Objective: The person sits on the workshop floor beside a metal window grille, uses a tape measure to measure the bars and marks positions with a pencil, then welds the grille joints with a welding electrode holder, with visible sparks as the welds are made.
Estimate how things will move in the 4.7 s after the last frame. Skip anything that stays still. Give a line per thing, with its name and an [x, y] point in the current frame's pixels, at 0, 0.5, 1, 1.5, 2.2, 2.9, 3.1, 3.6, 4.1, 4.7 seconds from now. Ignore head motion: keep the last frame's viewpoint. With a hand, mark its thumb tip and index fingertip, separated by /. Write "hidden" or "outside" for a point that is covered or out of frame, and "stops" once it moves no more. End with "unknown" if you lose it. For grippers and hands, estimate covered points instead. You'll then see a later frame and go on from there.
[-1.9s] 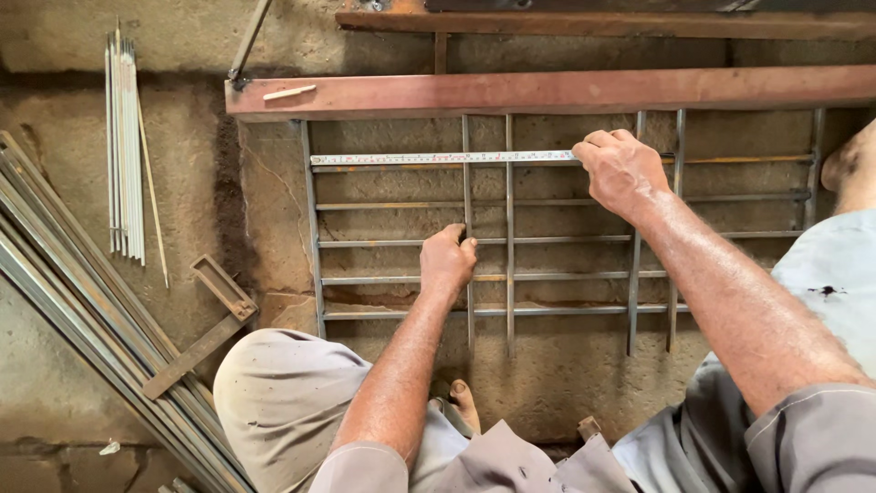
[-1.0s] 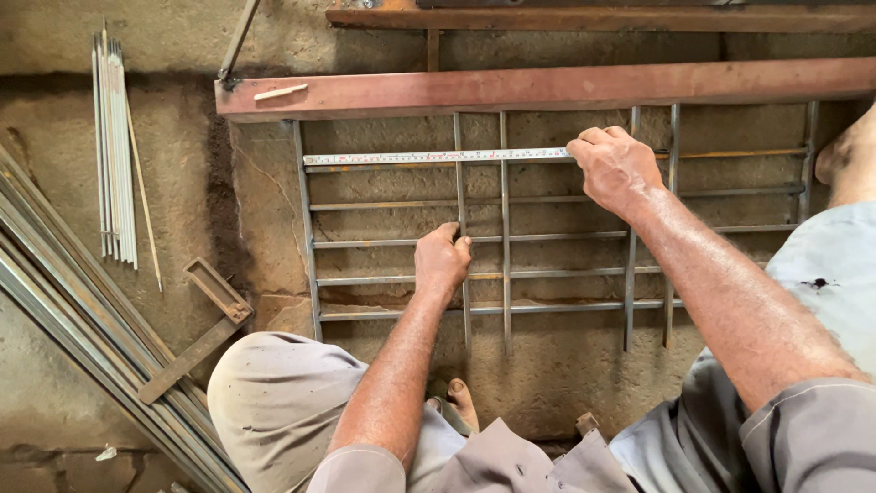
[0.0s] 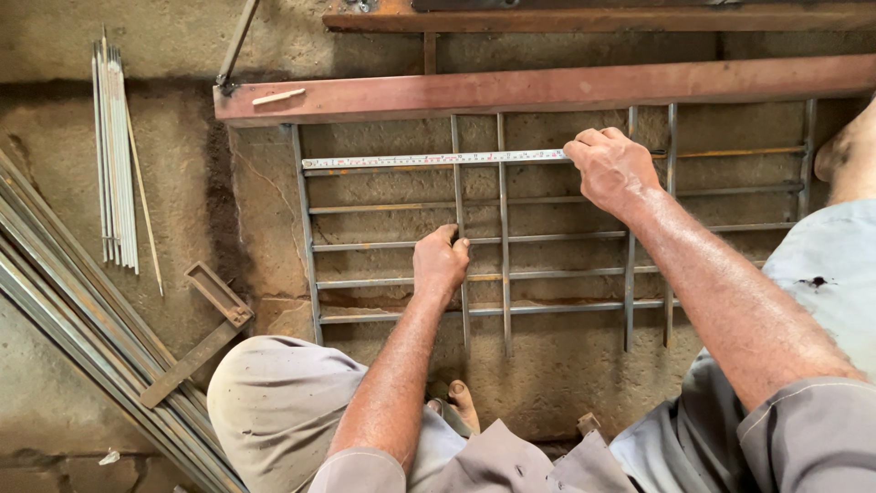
tape measure: [449, 159] [447, 158] [444, 156] [454, 158] [457, 158] [456, 157] [458, 158] [457, 152] [460, 150] [510, 179]
short steel rod: [460, 233] [458, 232] [455, 229] [470, 232] [470, 230] stops
left hand: [465, 239]/[456, 227] [463, 238]/[453, 226] [468, 239]/[457, 230] [472, 237]/[462, 226] [473, 233]/[463, 222] [471, 234]/[462, 222] [471, 234]/[462, 221] [473, 234]/[464, 222] [466, 223]/[456, 212] [422, 166]/[437, 175]
right hand: [590, 163]/[570, 154] [588, 164]/[570, 155] [585, 163]/[566, 153] [594, 167]/[579, 160] [599, 167]/[582, 159] [599, 166]/[582, 158] [599, 167]/[582, 158] [600, 161]/[583, 152] [602, 161]/[585, 151] [648, 187]/[626, 172]

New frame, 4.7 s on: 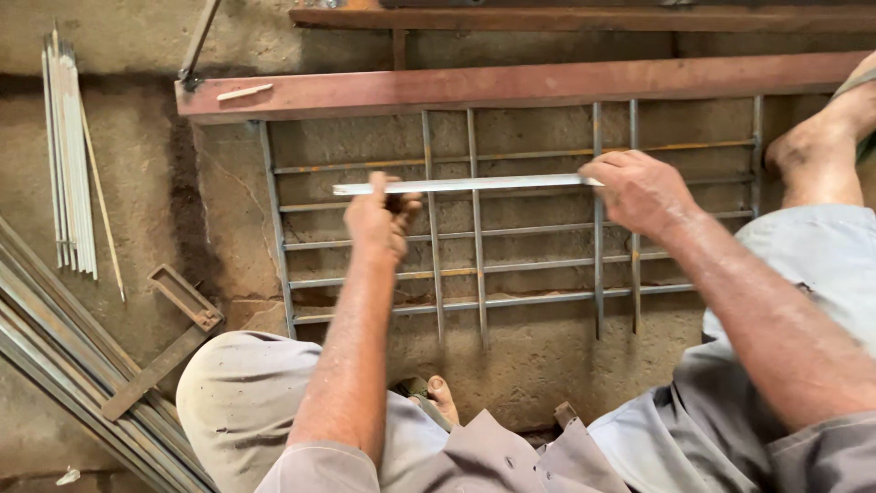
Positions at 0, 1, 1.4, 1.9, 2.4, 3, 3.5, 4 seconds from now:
tape measure: [472, 183] [508, 166] [505, 169] [505, 165] [505, 163] [504, 167] [480, 178] [546, 210]
short steel rod: [478, 229] [478, 229] [475, 232] [473, 231] [473, 230] [470, 232] [466, 243] [466, 243]
left hand: [384, 173]/[400, 182] [482, 243]/[471, 237] [480, 246]/[471, 240] [480, 244]/[471, 241] [479, 242]/[469, 238] [488, 243]/[470, 240] [500, 212]/[512, 211] [500, 231]/[496, 231]
right hand: [603, 189]/[582, 174] [576, 179]/[558, 168] [573, 178]/[555, 170] [573, 173]/[553, 164] [573, 172]/[554, 162] [569, 175]/[553, 167] [509, 243]/[511, 221] [586, 191]/[581, 198]

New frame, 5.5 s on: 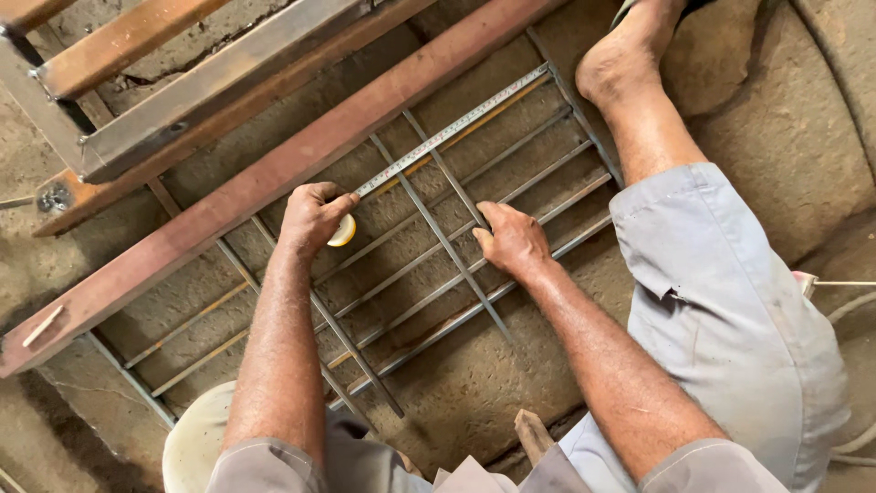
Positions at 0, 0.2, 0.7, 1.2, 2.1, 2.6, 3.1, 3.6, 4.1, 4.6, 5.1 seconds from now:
tape measure: [438, 140] [438, 140] [440, 139] [442, 140] [444, 139] [445, 139] [445, 139] [455, 129] [332, 175] [383, 233] [410, 242]
left hand: [353, 200]/[348, 203] [354, 201]/[349, 203] [357, 200]/[351, 201] [359, 200]/[352, 202] [361, 201]/[355, 203] [360, 201]/[351, 204] [364, 201]/[354, 204] [422, 202]/[428, 206] [446, 201]/[460, 209] [455, 198]/[471, 206] [447, 207]/[470, 214]
right hand: [475, 231]/[481, 206] [477, 229]/[479, 209] [470, 234]/[472, 214] [468, 239]/[469, 216] [469, 238]/[470, 217] [470, 238]/[470, 218] [468, 237]/[469, 217] [423, 255]/[426, 220] [497, 245]/[482, 231] [512, 194]/[475, 187] [510, 190]/[478, 188]

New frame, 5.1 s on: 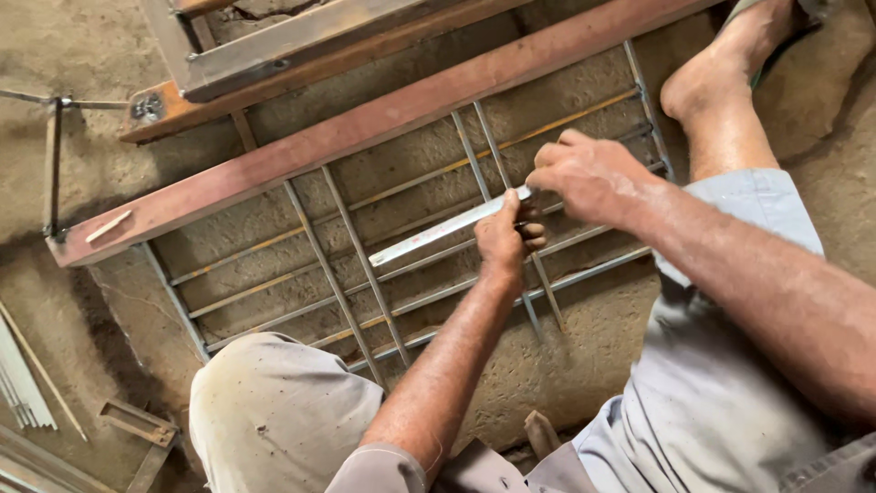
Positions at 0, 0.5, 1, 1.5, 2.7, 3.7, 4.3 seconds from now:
tape measure: [457, 223] [552, 134] [555, 131] [552, 133] [545, 134] [541, 128] [470, 163]
short steel rod: [498, 226] [497, 229] [490, 229] [490, 230] [482, 230] stops
left hand: [499, 198]/[519, 210] [508, 246]/[482, 228] [502, 248]/[484, 223] [499, 249]/[481, 222] [492, 249]/[472, 225] [482, 226]/[448, 208] [363, 200]/[365, 201]
right hand: [570, 193]/[539, 184] [654, 122]/[628, 104] [657, 124]/[629, 105] [651, 118]/[623, 107] [641, 115]/[617, 111] [640, 112]/[610, 105] [598, 136]/[568, 124]

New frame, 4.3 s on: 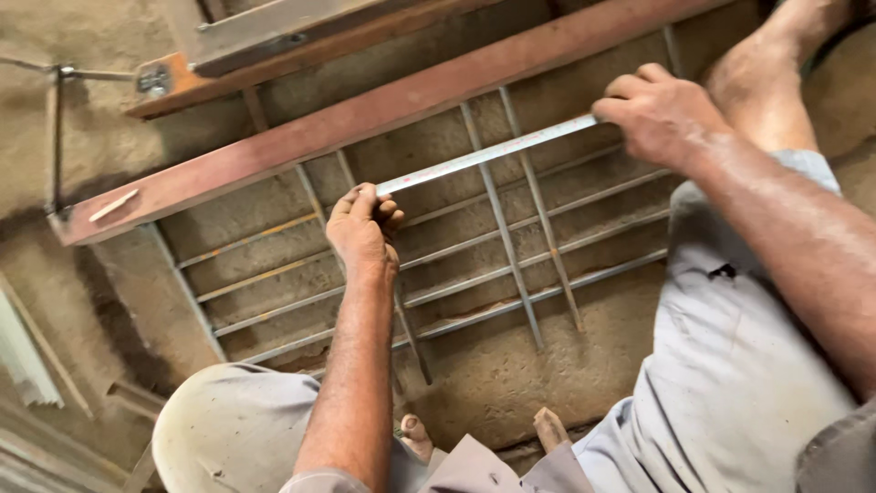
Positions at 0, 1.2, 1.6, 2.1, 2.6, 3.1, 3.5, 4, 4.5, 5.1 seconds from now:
tape measure: [493, 152] [481, 162] [473, 149] [369, 203] [371, 173] [349, 186] stops
short steel rod: [342, 267] [342, 267] [342, 267] [342, 267] [358, 268] [361, 262] [364, 264] [354, 266] stops
left hand: [379, 186]/[381, 187] [379, 226]/[370, 225] [389, 205]/[374, 205] [275, 218]/[296, 221] [367, 255]/[354, 263] [390, 262]/[372, 263] [374, 262]/[368, 260] [366, 266]/[359, 266] stops
right hand: [630, 129]/[598, 115] [611, 135]/[586, 130] [607, 126]/[579, 121] [567, 164]/[531, 151] [538, 148]/[510, 139] [512, 151]/[498, 147] stops

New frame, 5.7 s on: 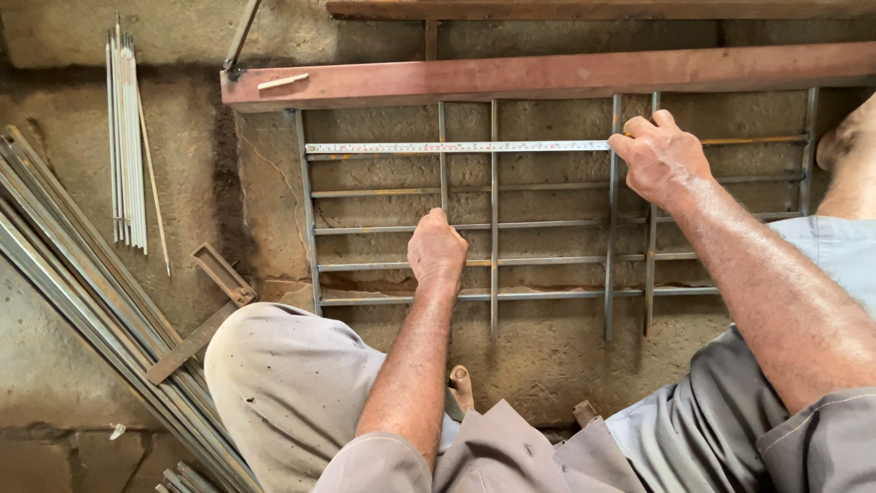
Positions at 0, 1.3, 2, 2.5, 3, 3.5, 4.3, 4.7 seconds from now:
tape measure: [468, 147] [467, 149] [496, 180] [520, 165] [532, 152] [526, 153] stops
left hand: [449, 227]/[444, 226] [439, 221]/[430, 219] [439, 165]/[455, 169] [504, 198]/[486, 209] [491, 226]/[486, 221] stops
right hand: [637, 158]/[622, 151] [636, 160]/[620, 153] [608, 193]/[575, 178] [605, 173]/[583, 165] [616, 163]/[604, 159] [610, 164]/[595, 157] stops

